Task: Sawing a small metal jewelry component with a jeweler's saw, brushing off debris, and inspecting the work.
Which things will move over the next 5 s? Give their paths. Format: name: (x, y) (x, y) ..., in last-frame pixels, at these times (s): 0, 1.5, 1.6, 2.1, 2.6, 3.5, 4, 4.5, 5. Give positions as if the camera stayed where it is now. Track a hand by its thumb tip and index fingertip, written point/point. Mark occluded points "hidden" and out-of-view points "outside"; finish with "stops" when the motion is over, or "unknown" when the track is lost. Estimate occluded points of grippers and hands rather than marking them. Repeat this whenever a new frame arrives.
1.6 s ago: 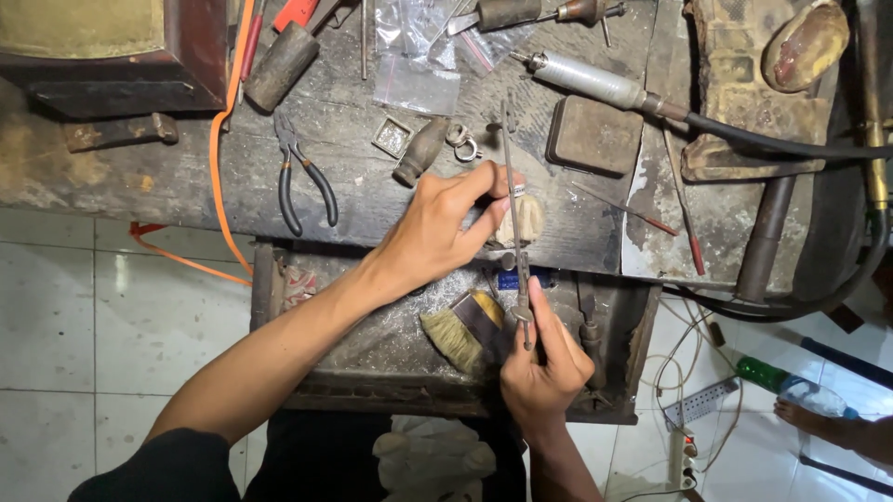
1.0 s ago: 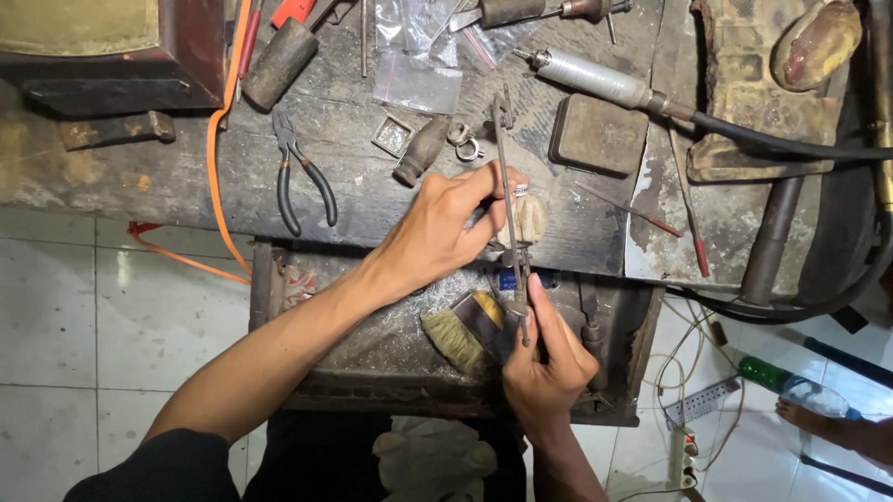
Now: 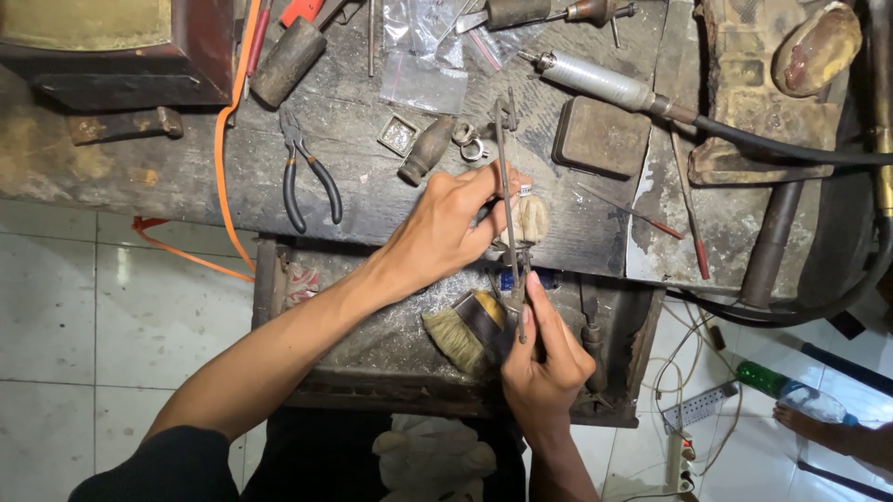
jeweler's saw: (513, 251) (521, 284) (518, 248) (533, 288) (546, 273) (544, 294) (629, 352) (549, 370) (576, 297)
small silver ring: (525, 188) (525, 187) (525, 187) (519, 187) (526, 187) (524, 187) (521, 186) (517, 188) (500, 194)
right hand: (528, 309)/(535, 281) (533, 333)/(540, 305) (529, 314)/(537, 285) (531, 337)/(543, 309) (539, 332)/(532, 321) (531, 342)/(524, 371) (616, 377)/(638, 351) (596, 376)/(612, 351) (601, 320)/(616, 305)

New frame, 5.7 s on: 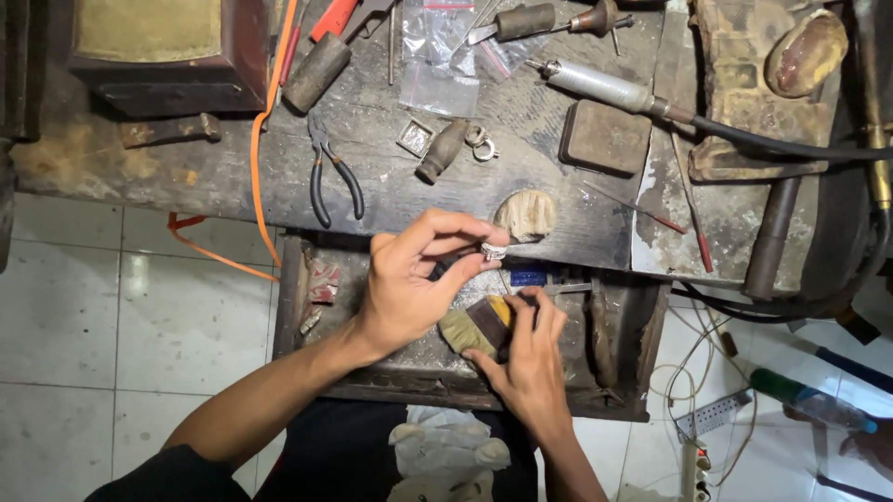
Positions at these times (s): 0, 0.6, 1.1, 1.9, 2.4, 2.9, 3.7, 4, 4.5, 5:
small silver ring: (494, 251) hidden hidden hidden hidden (451, 303) (436, 294) (430, 292) (451, 289) (483, 284)
yellow-handled brush: (477, 326) (545, 293) (515, 328) (518, 310) (500, 299) (512, 306) (492, 287) (473, 264) (475, 301) (461, 342)
left hand: (487, 258)/(486, 234) (496, 281)/(502, 255) (462, 282)/(464, 272) (467, 299)/(469, 281) (444, 294)/(432, 284) (455, 314)/(446, 302) (441, 308)/(437, 297) (434, 304)/(430, 287) (436, 289)/(429, 251) (484, 283)/(480, 273)
right hand: (467, 348)/(507, 299) (584, 311)/(625, 307) (533, 331)/(571, 305) (561, 323)/(581, 305) (514, 321)/(505, 302) (557, 333)/(530, 301) (511, 316)/(499, 283) (516, 302)/(483, 269) (540, 325)/(526, 295) (482, 331)/(493, 294)

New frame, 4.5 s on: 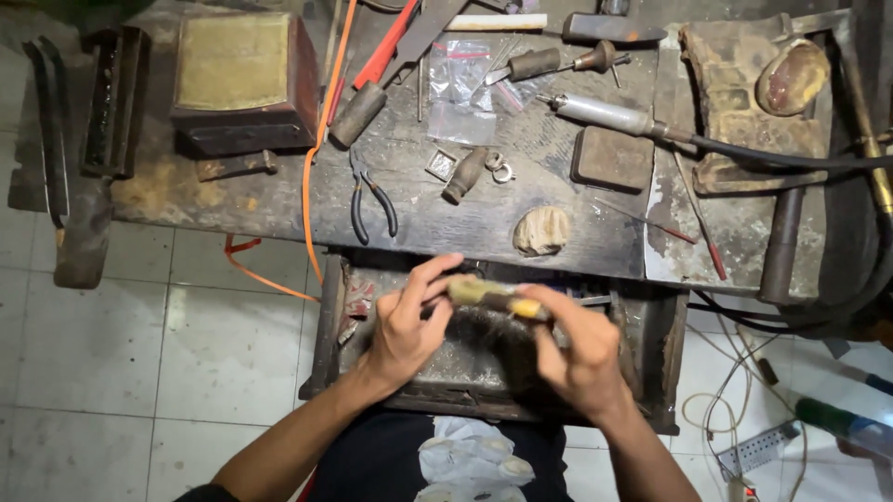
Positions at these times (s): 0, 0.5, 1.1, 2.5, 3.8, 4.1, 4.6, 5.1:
small silver ring: (473, 294) (502, 282) (542, 259) stops
yellow-handled brush: (495, 297) (480, 343) (451, 346) stops
left hand: (460, 295)/(453, 258) (503, 281)/(499, 272) (542, 267)/(551, 239) (535, 267)/(541, 238) (528, 263)/(537, 234) (525, 259)/(537, 234) (532, 265)/(544, 241) (538, 268)/(546, 232)
right hand: (557, 324)/(542, 294) (503, 336)/(512, 301) (544, 263)/(553, 246) (540, 266)/(552, 257) (537, 266)/(552, 253) (537, 266)/(552, 256) (540, 265)/(549, 264) (543, 262)/(550, 267)

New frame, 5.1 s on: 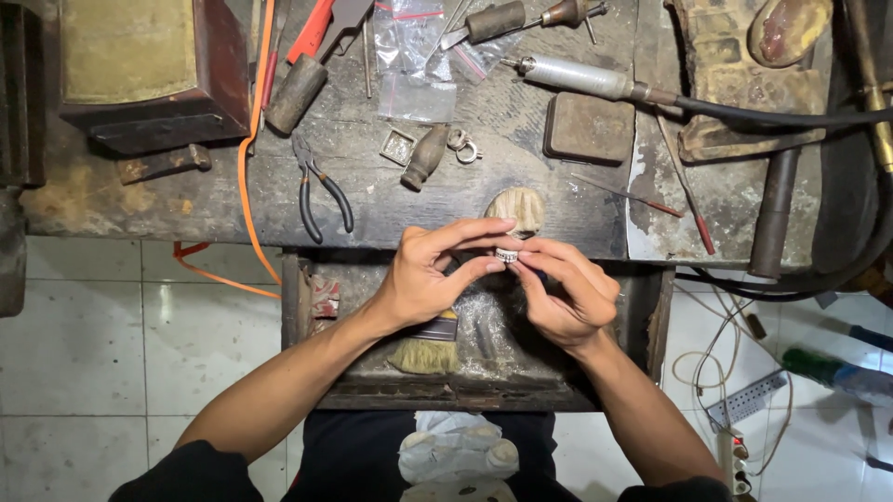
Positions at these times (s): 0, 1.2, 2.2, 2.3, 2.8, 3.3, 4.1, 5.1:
small silver ring: (507, 255) (507, 256) (489, 242) (487, 244) (469, 231) (528, 198) (545, 198) (545, 200)
small wooden-handled blade: (487, 22) (487, 22) (487, 22) (487, 22) (468, 29) (509, 104) (581, 233) (579, 229)
left hand: (506, 262)/(513, 223) (496, 258)/(506, 215) (496, 254)/(493, 230) (497, 260)/(492, 233) (475, 252)/(471, 240) (531, 211)/(538, 189) (541, 196)/(548, 192) (535, 191)/(548, 191)
right hand: (514, 253)/(522, 259) (512, 254)/(524, 254) (521, 263)/(520, 273) (526, 255)/(524, 257) (506, 46)/(480, 14) (592, 113)/(573, 73) (567, 225)/(561, 220) (560, 217)/(556, 211)

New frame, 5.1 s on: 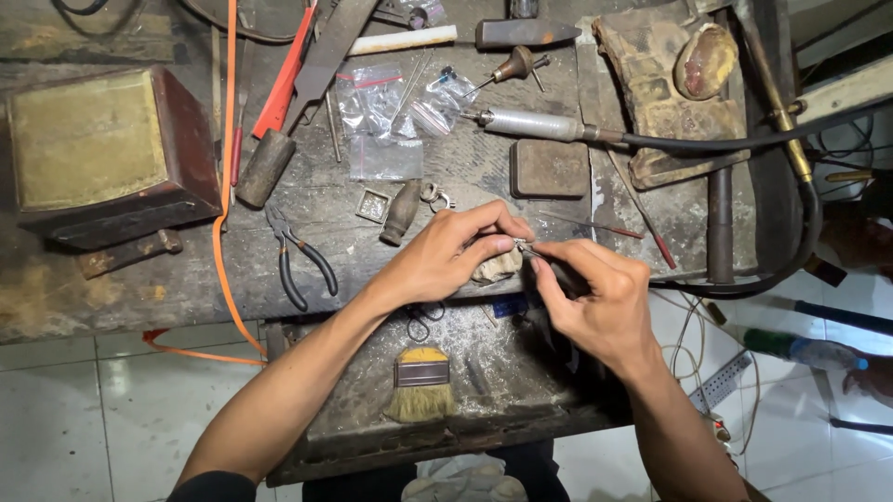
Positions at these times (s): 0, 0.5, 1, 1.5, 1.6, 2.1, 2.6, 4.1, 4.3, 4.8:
small wooden-handled blade: (558, 271) (555, 270) (563, 258) (562, 257) (563, 256) (549, 261) (549, 258) (547, 274) (548, 277) (526, 269)

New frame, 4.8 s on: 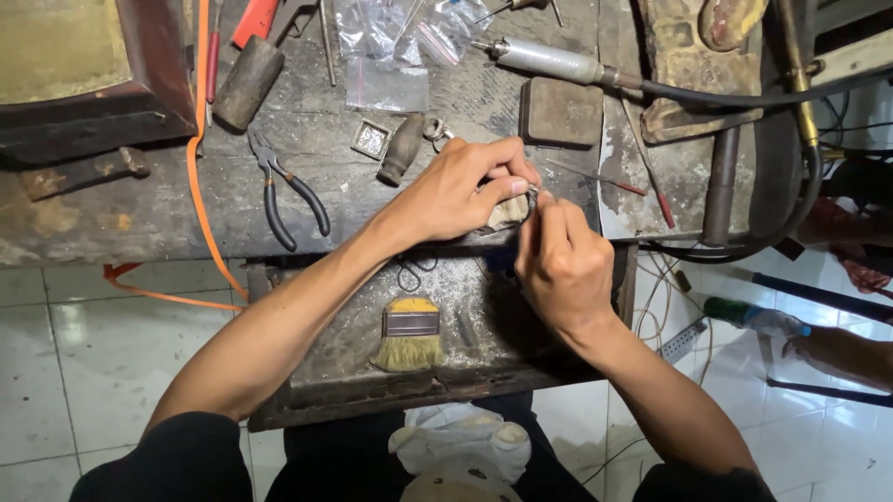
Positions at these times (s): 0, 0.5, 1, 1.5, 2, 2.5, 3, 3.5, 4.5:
small silver ring: (532, 190) (533, 190) (531, 192) (535, 193) (533, 187) (534, 209) (541, 210) stops
small wooden-handled blade: (537, 218) (575, 236) (537, 217) (636, 247) (583, 244) (580, 242) (583, 245) (569, 244) (569, 244)
left hand: (528, 185)/(532, 183) (530, 184)/(533, 182) (531, 186)/(532, 186) (532, 187)/(540, 180) (531, 185)/(545, 180) (541, 223)/(539, 214) (544, 219)/(540, 219) (541, 221)/(533, 224) (540, 222)/(534, 226)
right hand: (540, 212)/(540, 208) (561, 216)/(557, 210) (540, 211)/(540, 205) (615, 214)/(624, 204) (562, 221)/(567, 201) (556, 232)/(557, 225) (561, 228)/(557, 229) (554, 227)/(550, 231) (551, 230)/(551, 232)

